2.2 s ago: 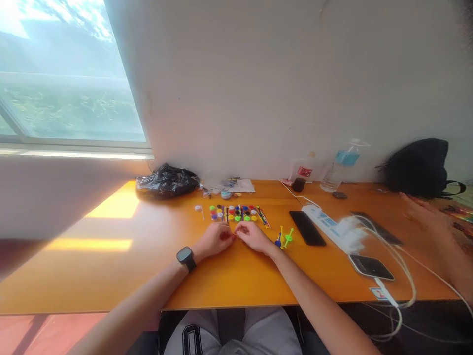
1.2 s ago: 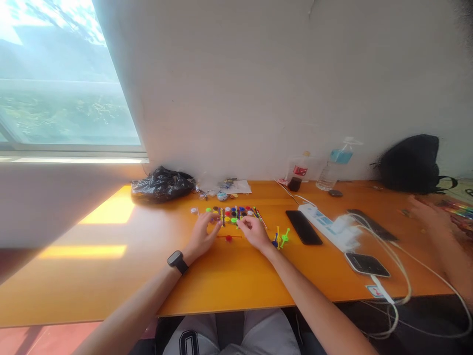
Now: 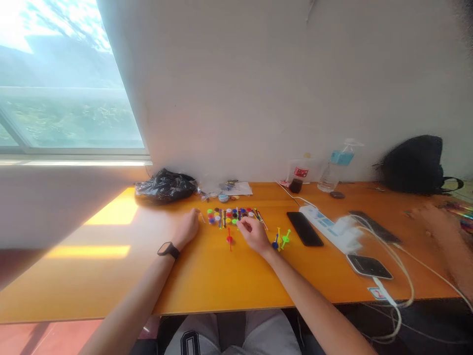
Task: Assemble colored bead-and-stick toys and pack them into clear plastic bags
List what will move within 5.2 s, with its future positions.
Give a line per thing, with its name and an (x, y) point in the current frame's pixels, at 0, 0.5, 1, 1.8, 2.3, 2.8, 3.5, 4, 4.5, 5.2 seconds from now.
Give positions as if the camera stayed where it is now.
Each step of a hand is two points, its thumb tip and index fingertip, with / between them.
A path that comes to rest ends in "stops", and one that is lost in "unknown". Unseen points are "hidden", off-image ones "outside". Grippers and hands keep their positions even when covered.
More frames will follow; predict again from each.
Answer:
red bead-and-stick toy: (230, 240) (229, 239) (241, 241) (269, 246) stops
white stick: hidden hidden hidden (223, 224) (234, 226) (236, 230) (230, 225) (229, 228) (236, 218) (228, 231)
left hand: (197, 214)/(200, 213) (203, 221)/(200, 224) (198, 219)/(203, 218) (221, 226)/(222, 230) (223, 231)/(225, 234) (219, 223)/(220, 225) (225, 233)/(224, 229) (223, 230)/(223, 229) (227, 231)/(223, 234) (229, 233)/(233, 230)
right hand: (238, 222)/(243, 232) (229, 240)/(227, 243) (243, 242)/(241, 246) (227, 226)/(221, 228) (231, 224)/(233, 230) (234, 222)/(233, 228) (233, 225)/(232, 228) (235, 226)/(237, 231) (237, 221)/(239, 224) (228, 231)/(229, 232)

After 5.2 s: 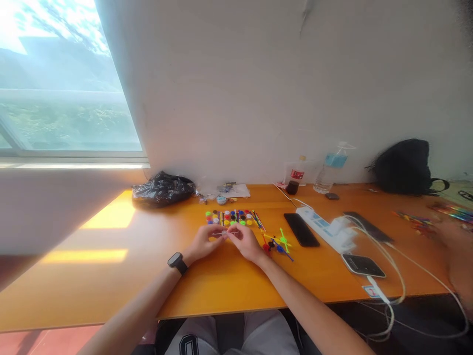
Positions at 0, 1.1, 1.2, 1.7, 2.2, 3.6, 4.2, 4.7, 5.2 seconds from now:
right hand: (226, 233)/(227, 234) (226, 233)/(226, 235) (226, 233)/(227, 234) (228, 232)/(227, 238) (227, 236)/(228, 243) stops

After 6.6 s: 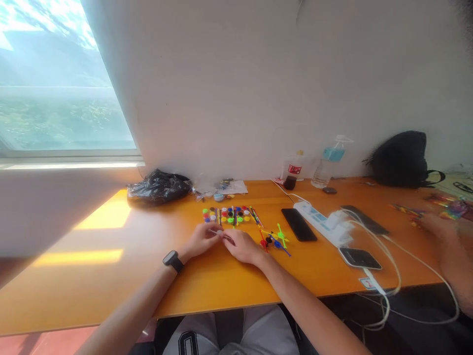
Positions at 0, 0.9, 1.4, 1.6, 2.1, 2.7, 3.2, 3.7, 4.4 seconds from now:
left hand: (225, 234)/(224, 234) (224, 234)/(224, 234) (224, 233)/(224, 231) (224, 233)/(224, 233) (224, 233)/(224, 233) (221, 228)/(220, 227) (222, 232)/(220, 229) (225, 237)/(223, 233) (219, 225)/(218, 229)
right hand: (224, 239)/(224, 244) (224, 239)/(222, 243) (227, 231)/(227, 236) (227, 231)/(226, 235) (227, 231)/(226, 237) (230, 221)/(227, 225) (226, 223)/(224, 224) (224, 229)/(225, 231) (245, 237)/(242, 237)

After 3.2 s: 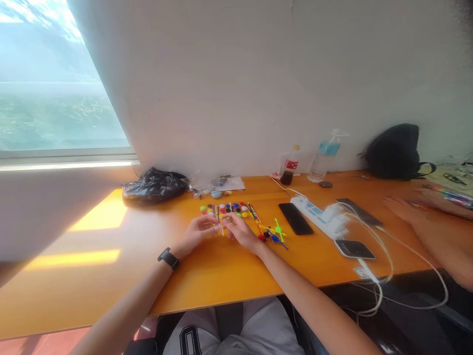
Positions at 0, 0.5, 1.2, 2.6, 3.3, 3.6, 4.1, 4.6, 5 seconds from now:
white bead: (222, 225) (223, 228) hidden (263, 235) stops
white stick: (222, 228) (224, 235) hidden (255, 230) (266, 242) stops
clear plastic bag: hidden hidden hidden hidden (195, 186) (178, 173) (221, 248) (223, 257) (225, 246)
left hand: (220, 228)/(219, 226) (223, 233)/(221, 229) (217, 222)/(216, 225) (209, 214)/(208, 214) (192, 183)/(192, 181) (181, 180)/(176, 178) (206, 246)/(205, 241) (206, 243)/(208, 253) (202, 256)/(206, 256)
right hand: (224, 220)/(222, 221) (222, 225)/(223, 228) (244, 232)/(240, 233) (266, 238)/(265, 223) (263, 238)/(266, 227) (266, 234)/(273, 223) (236, 243)/(236, 250) (239, 258)/(239, 247) (249, 246)/(252, 253)

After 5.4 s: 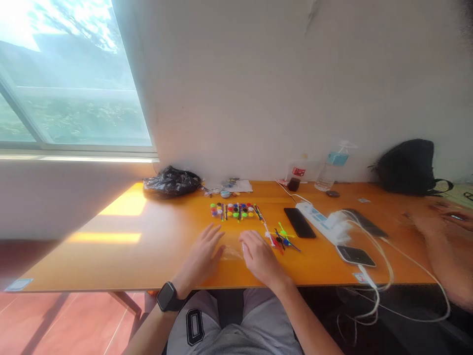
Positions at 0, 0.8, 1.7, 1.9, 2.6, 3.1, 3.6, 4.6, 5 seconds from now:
red bead-and-stick toy: (273, 242) (273, 242) (273, 242) (273, 242) (273, 242) (273, 242) (274, 241) (276, 240) (259, 235)
white bead: (268, 234) (268, 234) (268, 234) (268, 234) (266, 233) (264, 233) (254, 239) hidden hidden
white stick: (270, 239) (270, 239) (270, 239) (270, 239) (264, 232) (262, 229) (249, 237) hidden hidden
left hand: (223, 246)/(228, 234) (235, 265)/(227, 242) (238, 268)/(235, 237) (238, 267)/(235, 237) (236, 268)/(235, 237) (231, 259)/(232, 234) (230, 255)/(231, 231) stops
right hand: (247, 245)/(237, 244) (254, 245)/(246, 243) (242, 248)/(233, 246) (244, 249)/(234, 247) (244, 240)/(244, 240) (271, 235)/(273, 241) (263, 236)/(258, 243) (278, 244)/(281, 251) (269, 236)/(268, 241)

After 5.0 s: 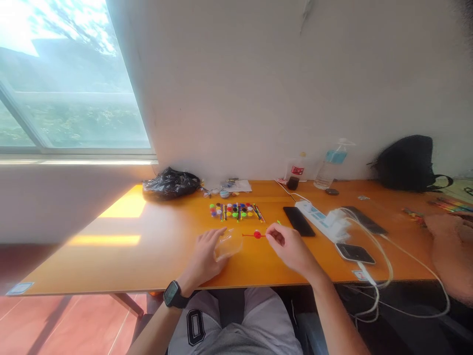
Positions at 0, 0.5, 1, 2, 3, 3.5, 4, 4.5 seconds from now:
red bead-and-stick toy: (257, 235) (222, 255) (216, 252) (217, 252) (217, 255) (217, 255) (225, 262) (220, 258)
black bead-and-stick toy: (279, 238) (279, 238) (273, 235) (222, 249) (224, 251) (224, 251) (231, 259) (227, 255)
blue bead-and-stick toy: (289, 241) (289, 241) hidden hidden (269, 242) (254, 240) (237, 256) (234, 253)
clear plastic bag: (229, 245) (231, 251) (228, 247) (230, 248) (232, 250) (232, 251) (235, 260) (235, 255)
left hand: (227, 253)/(228, 230) (232, 257)/(234, 235) (226, 252)/(229, 234) (227, 254)/(231, 234) (226, 255)/(233, 240) (227, 256)/(234, 241) (236, 265)/(244, 248) (234, 259)/(238, 244)
right hand: (268, 235)/(267, 240) (245, 245)/(236, 248) (279, 238)/(281, 245) (276, 234)/(272, 231) (268, 241)/(274, 247) (255, 242)/(248, 239) (245, 255)/(234, 257) (275, 233)/(276, 222)

